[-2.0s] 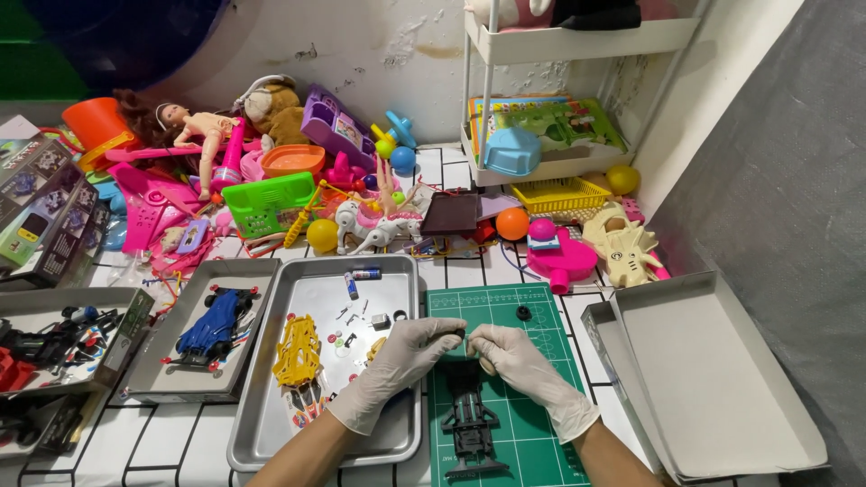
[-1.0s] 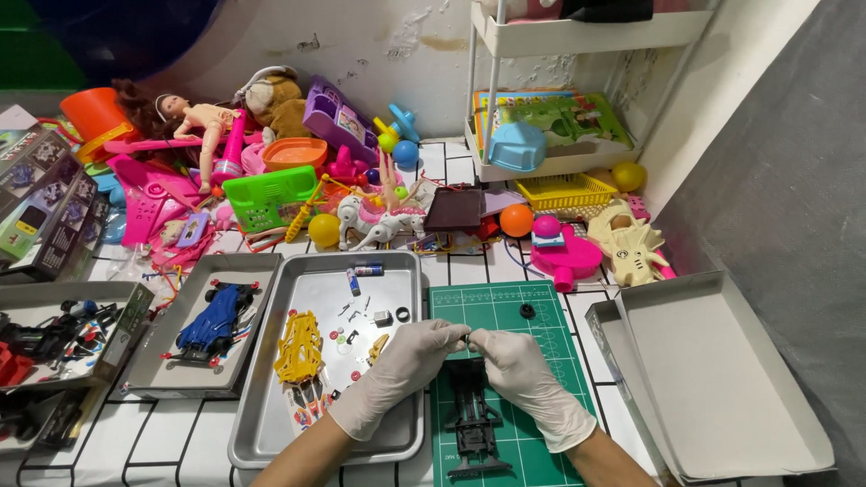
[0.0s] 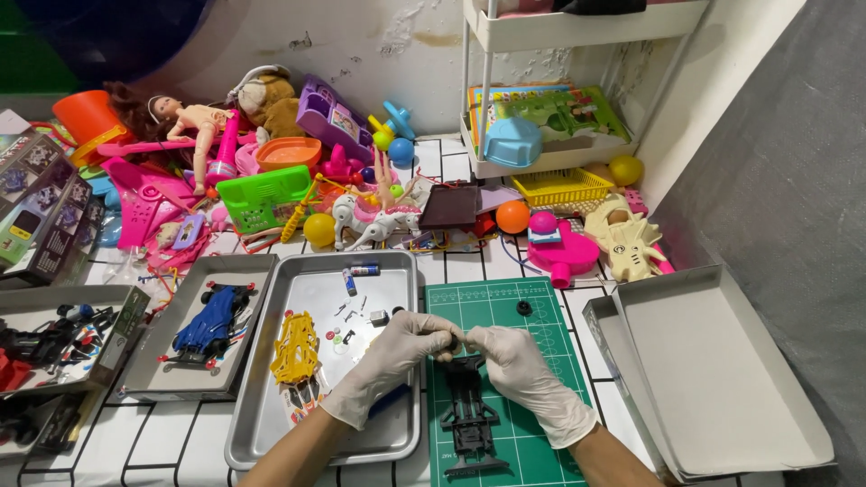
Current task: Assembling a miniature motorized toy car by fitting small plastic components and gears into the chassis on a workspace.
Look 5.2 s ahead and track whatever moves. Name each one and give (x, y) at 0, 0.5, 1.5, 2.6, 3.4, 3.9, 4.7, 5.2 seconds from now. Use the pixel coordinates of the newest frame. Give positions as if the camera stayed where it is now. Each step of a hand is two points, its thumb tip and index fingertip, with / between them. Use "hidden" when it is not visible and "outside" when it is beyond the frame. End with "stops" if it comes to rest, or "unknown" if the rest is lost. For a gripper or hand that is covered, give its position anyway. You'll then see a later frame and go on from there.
small black wheel with metal axle: hidden hidden (467, 336) (465, 326) (475, 319) (475, 312) (469, 320) (466, 327)
left hand: (454, 338)/(464, 340) (454, 330)/(464, 331) (458, 338)/(463, 327) (374, 382)/(374, 372) (393, 336)/(403, 328) (452, 312)/(462, 302) (463, 325)/(469, 307) (463, 331)/(467, 311)
right hand: (487, 346)/(464, 344) (479, 341)/(457, 337) (485, 339)/(459, 345) (481, 326)/(472, 325) (490, 328)/(476, 324) (487, 325)/(475, 324) (478, 324)/(466, 326) (474, 331)/(466, 333)

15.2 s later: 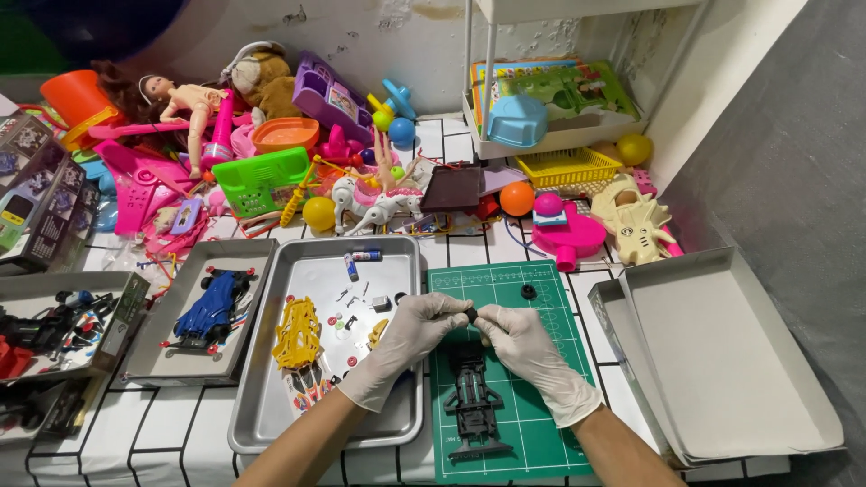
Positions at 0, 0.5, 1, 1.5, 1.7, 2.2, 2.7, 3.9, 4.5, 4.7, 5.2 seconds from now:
right hand: (478, 320)/(466, 327) (486, 316)/(471, 317) (478, 318)/(469, 332) (478, 320)/(475, 338) (477, 315)/(477, 340) (480, 317)/(471, 326) (478, 313)/(470, 323) (484, 310)/(472, 310) (481, 319)/(475, 330) (483, 314)/(473, 322) (484, 309)/(473, 316)

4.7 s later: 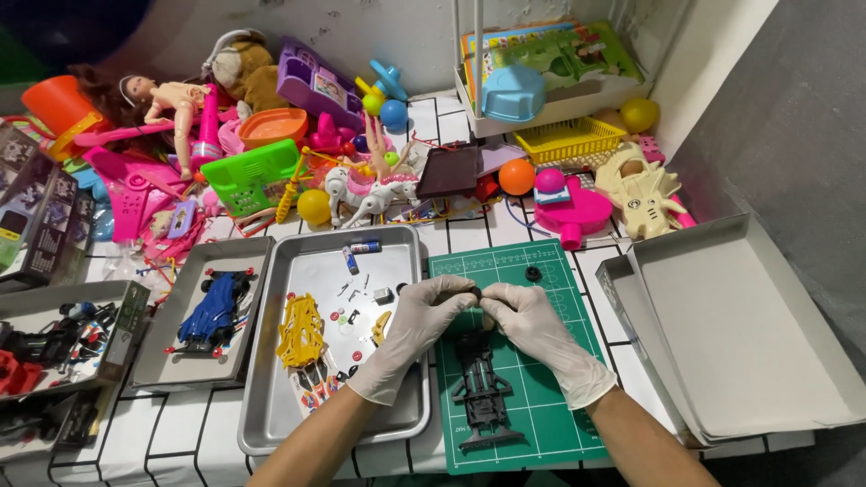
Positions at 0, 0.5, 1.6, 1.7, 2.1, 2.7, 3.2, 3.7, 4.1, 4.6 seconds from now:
right hand: (484, 302)/(474, 311) (485, 297)/(474, 305) (481, 302)/(475, 317) (485, 298)/(477, 313) (490, 299)/(477, 298) (498, 303)/(470, 300) (501, 299)/(480, 301) (503, 302)/(476, 310) (497, 291)/(481, 292) (488, 298)/(473, 304)

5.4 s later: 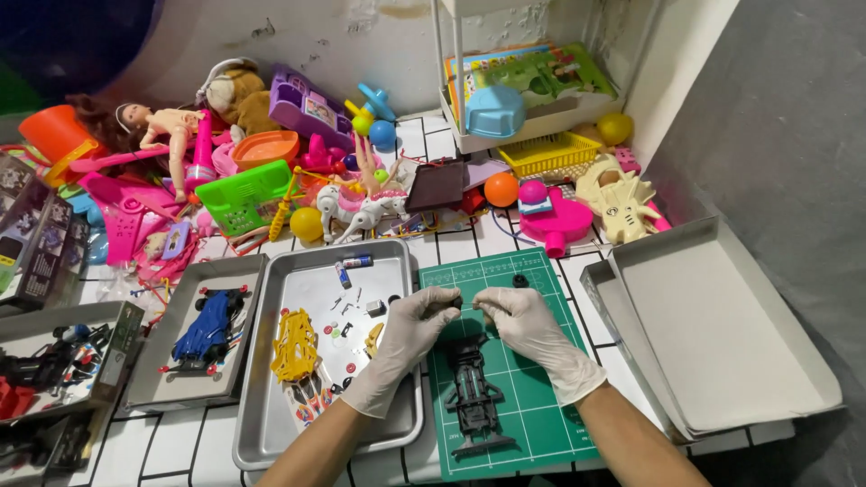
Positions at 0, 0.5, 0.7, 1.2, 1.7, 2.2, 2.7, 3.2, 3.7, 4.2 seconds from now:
small black wheel with metal axle: (456, 303) (458, 304) (458, 304) (458, 301) (458, 302) (459, 300) (534, 298) (534, 285) stops
left hand: (464, 309)/(462, 288) (463, 307)/(460, 291) (461, 304)/(460, 291) (462, 302)/(459, 286) (460, 305)/(462, 288) (461, 309)/(459, 287) (452, 301)/(454, 286) (446, 296)/(448, 280) (442, 289)/(445, 272) (402, 281)/(408, 264)
right hand: (481, 303)/(468, 305) (486, 301)/(469, 306) (487, 302)/(470, 308) (481, 298)/(468, 305) (482, 300)/(468, 304) (484, 291)/(478, 287) (537, 282)/(531, 276) (537, 269)/(532, 266) (552, 267)/(556, 243) (471, 355)/(453, 335)

